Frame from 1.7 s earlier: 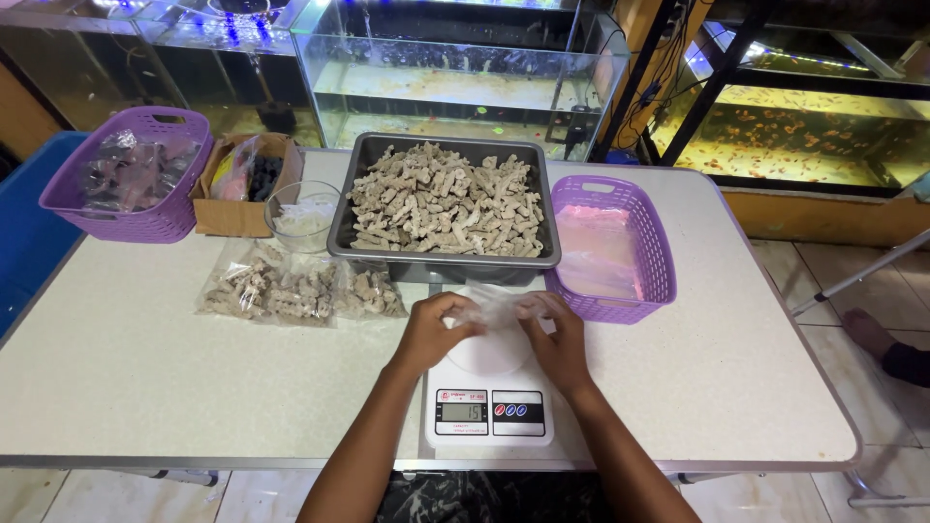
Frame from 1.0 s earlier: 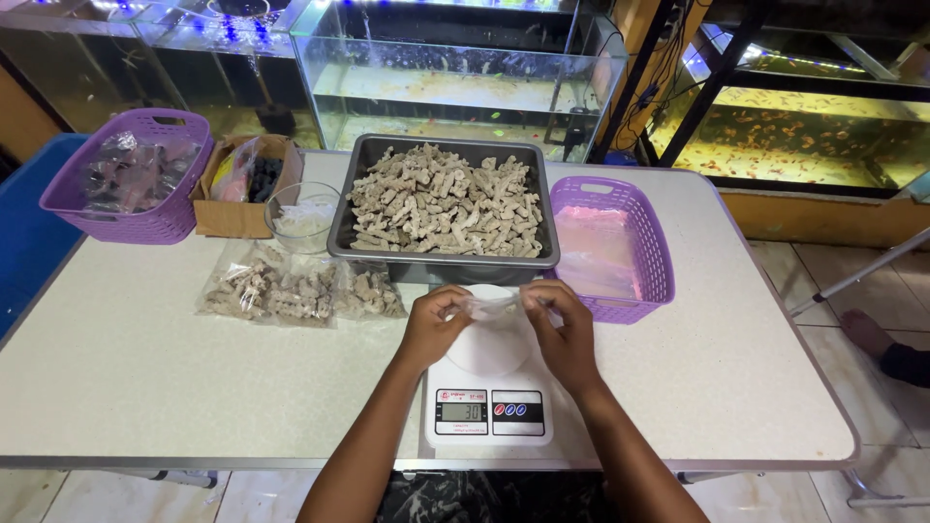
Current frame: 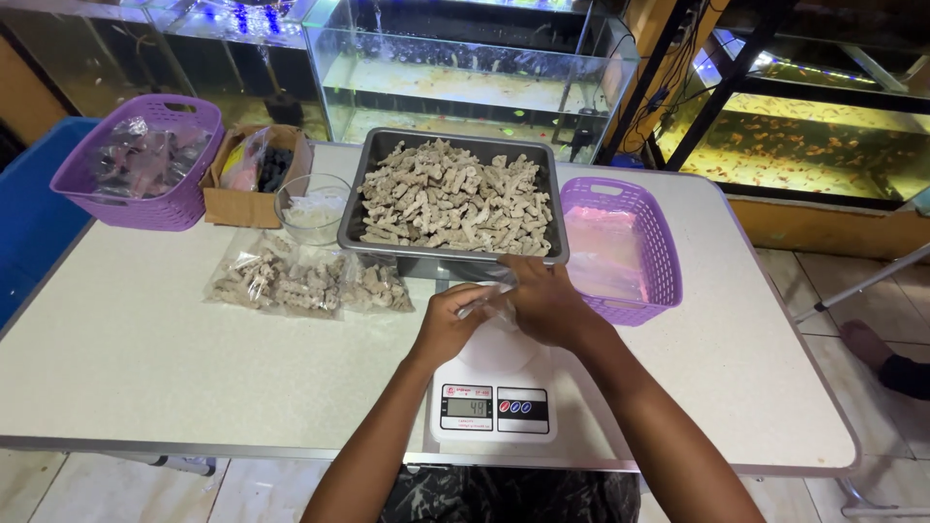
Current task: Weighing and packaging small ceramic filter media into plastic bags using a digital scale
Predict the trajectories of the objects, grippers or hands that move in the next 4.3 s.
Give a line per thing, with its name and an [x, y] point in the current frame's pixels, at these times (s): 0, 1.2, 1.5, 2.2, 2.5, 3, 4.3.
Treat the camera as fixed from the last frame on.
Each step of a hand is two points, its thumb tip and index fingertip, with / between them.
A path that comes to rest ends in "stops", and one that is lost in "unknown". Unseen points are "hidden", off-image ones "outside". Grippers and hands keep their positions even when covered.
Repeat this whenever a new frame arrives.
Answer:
clear plastic bag: [494, 305] [505, 302] [509, 315] [516, 340] [513, 335] [521, 336] [501, 333]
left hand: [495, 307]/[499, 290] [482, 319]/[483, 287] [492, 347]/[491, 300] [516, 371]/[492, 323] [486, 349]/[494, 346] [508, 346]/[504, 320] [452, 377]/[449, 327]
right hand: [510, 305]/[501, 310] [537, 279]/[520, 291] [538, 330]/[530, 324] [534, 373]/[541, 375] [528, 372]/[531, 368] [521, 374]/[526, 360] [553, 380]/[557, 381]

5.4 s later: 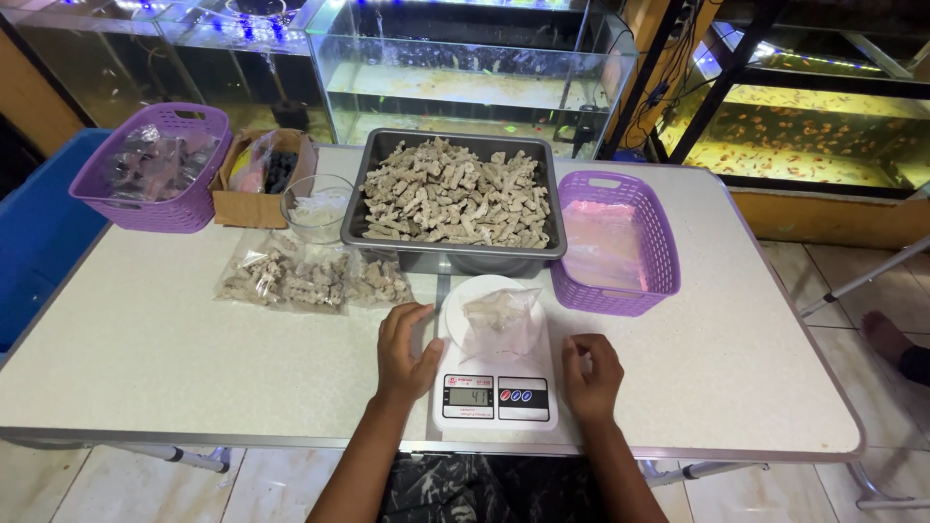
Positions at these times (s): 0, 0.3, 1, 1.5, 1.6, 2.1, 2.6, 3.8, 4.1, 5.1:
beige ceramic filter stick: hidden hidden [482, 237] [486, 225] [503, 255] [512, 376] [498, 335] hidden hidden hidden
left hand: [438, 339]/[431, 311] [451, 334]/[453, 328] [453, 340]/[454, 338] [454, 339]/[454, 337] [455, 340]/[455, 337] [454, 338]/[454, 336] [455, 341]/[455, 341] [441, 333]/[443, 331] [438, 333]/[440, 321] [442, 335]/[445, 320]
right hand: [570, 339]/[568, 344] [554, 305]/[556, 303] [475, 244]/[471, 237] [497, 231]/[495, 232] [521, 265]/[524, 264] [516, 396]/[501, 377] [495, 344]/[485, 319] [569, 353]/[559, 362] [555, 355]/[551, 357] [553, 350]/[552, 338]

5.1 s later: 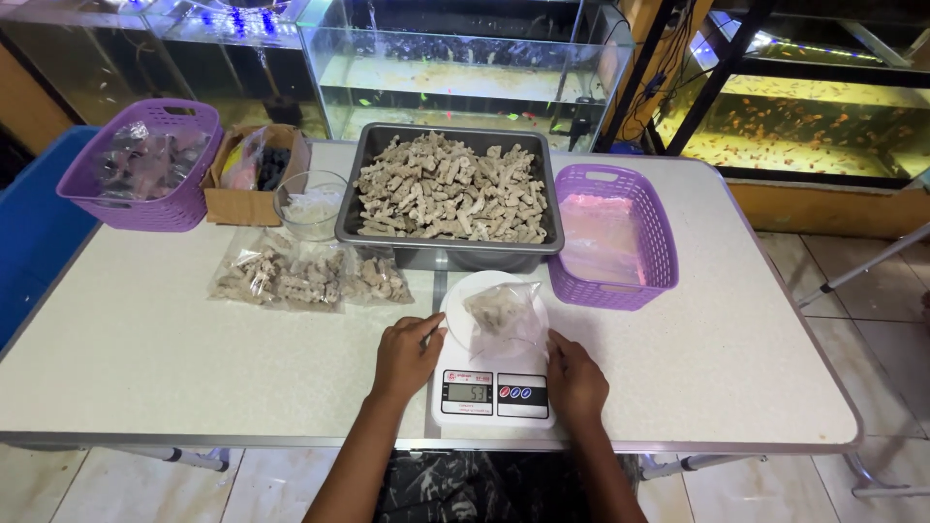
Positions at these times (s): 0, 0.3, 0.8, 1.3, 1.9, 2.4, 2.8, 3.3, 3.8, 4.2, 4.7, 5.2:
beige ceramic filter stick: hidden hidden hidden hidden hidden hidden [425, 179] [463, 350] [498, 389] [523, 366] [509, 324] hidden
left hand: [441, 331]/[443, 316] [440, 331]/[441, 317] [432, 323]/[437, 311] [417, 283]/[422, 272] [414, 194]/[410, 185] [429, 171]/[424, 165] [419, 180]/[415, 170] [443, 351]/[448, 340] [488, 382]/[488, 369] [477, 362]/[481, 351] [469, 364]/[478, 352] [455, 367]/[457, 362]
right hand: [553, 345]/[552, 332] [553, 349]/[551, 331] [552, 352]/[549, 334] [551, 355]/[550, 340] [550, 359]/[549, 340] [549, 358]/[549, 343] [550, 358]/[549, 342] [542, 387]/[545, 369] [516, 410]/[516, 398] [531, 389]/[532, 374] [521, 352]/[509, 352] [561, 348]/[564, 336]

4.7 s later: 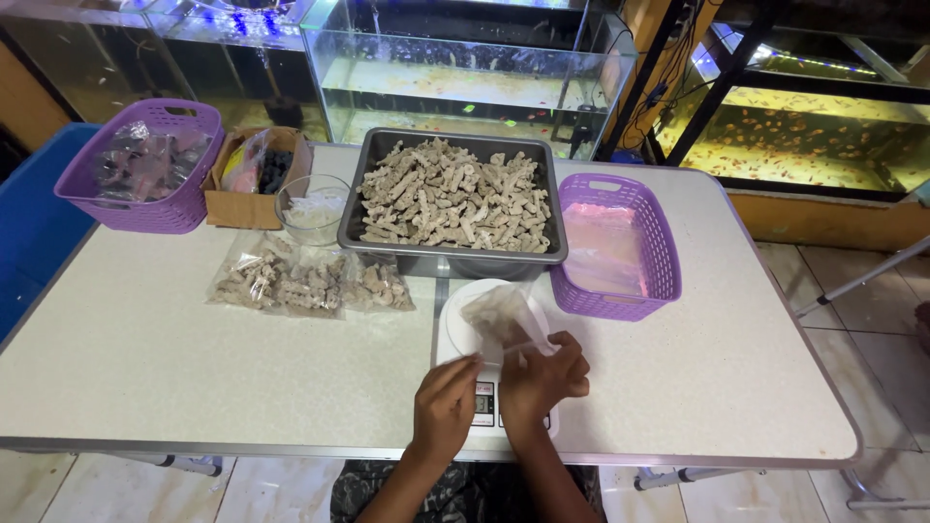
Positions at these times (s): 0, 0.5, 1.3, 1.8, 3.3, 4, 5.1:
beige ceramic filter stick: hidden hidden hidden hidden [436, 237] [497, 402] [515, 378]
left hand: [472, 373]/[481, 361] [457, 376]/[460, 371] [440, 367]/[443, 355] [437, 360]/[441, 349] [409, 254]/[416, 237] [489, 396]/[491, 385] [479, 371]/[469, 357]
right hand: [523, 361]/[511, 361] [563, 358]/[567, 346] [569, 358]/[564, 355] [563, 358]/[559, 355] [574, 359]/[580, 341] [502, 417]/[509, 397] [521, 391]/[525, 406]

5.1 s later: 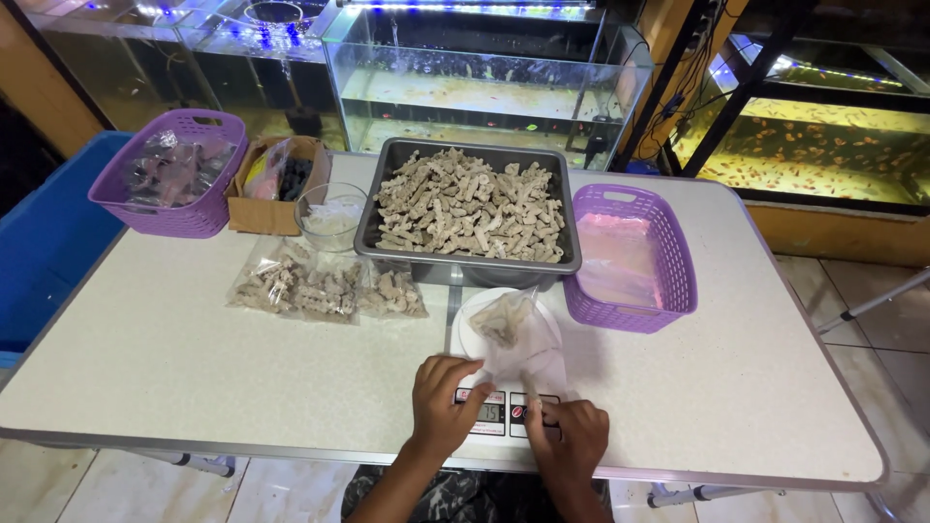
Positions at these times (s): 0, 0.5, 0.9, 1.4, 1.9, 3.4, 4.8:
beige ceramic filter stick: [529, 388] [525, 345] stops
left hand: [493, 380]/[483, 366] [479, 377]/[479, 366] [471, 372]/[472, 364] [462, 369]/[465, 360] [455, 358]/[461, 353] [472, 208]/[460, 196] [501, 248]/[514, 241]
right hand: [534, 402]/[538, 417] [535, 361]/[537, 376] [538, 375]/[537, 381] [586, 372]/[581, 370] [580, 372]/[575, 374] [578, 379]/[577, 389] [577, 381]/[577, 381]

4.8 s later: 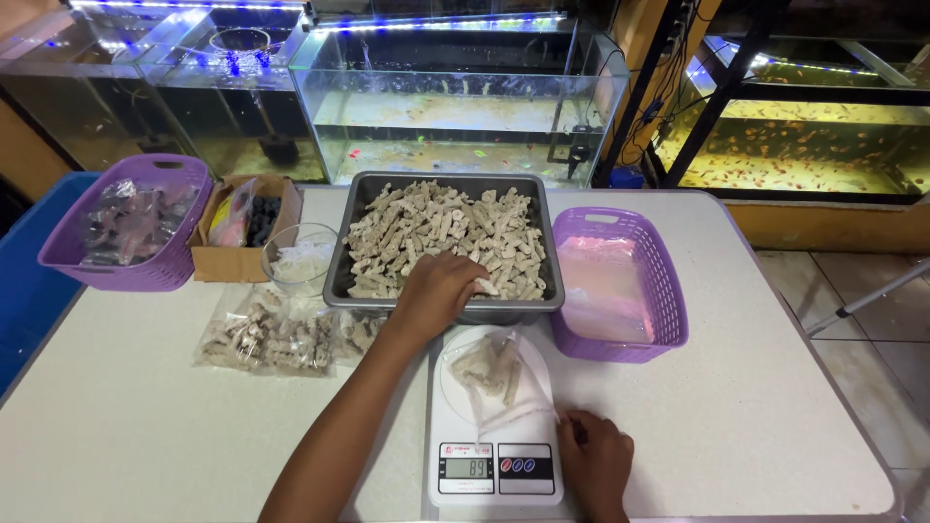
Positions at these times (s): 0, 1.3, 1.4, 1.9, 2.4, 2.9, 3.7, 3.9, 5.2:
beige ceramic filter stick: [484, 286] [527, 440] [522, 419] [513, 390] hidden hidden hidden hidden hidden
left hand: [474, 285]/[486, 278] [470, 465]/[472, 450] [456, 453]/[455, 438] [440, 438]/[441, 426] [433, 438]/[436, 425] [425, 433]/[429, 420] [428, 432]/[433, 420] [429, 431]/[435, 419] [433, 426]/[438, 420]
right hand: [563, 419]/[564, 417] [528, 450]/[537, 441] [530, 428]/[537, 420] [530, 416]/[521, 403] [588, 414]/[584, 408] [572, 418]/[569, 416] [568, 413]/[567, 410] [574, 397]/[573, 389] [486, 255]/[494, 242]

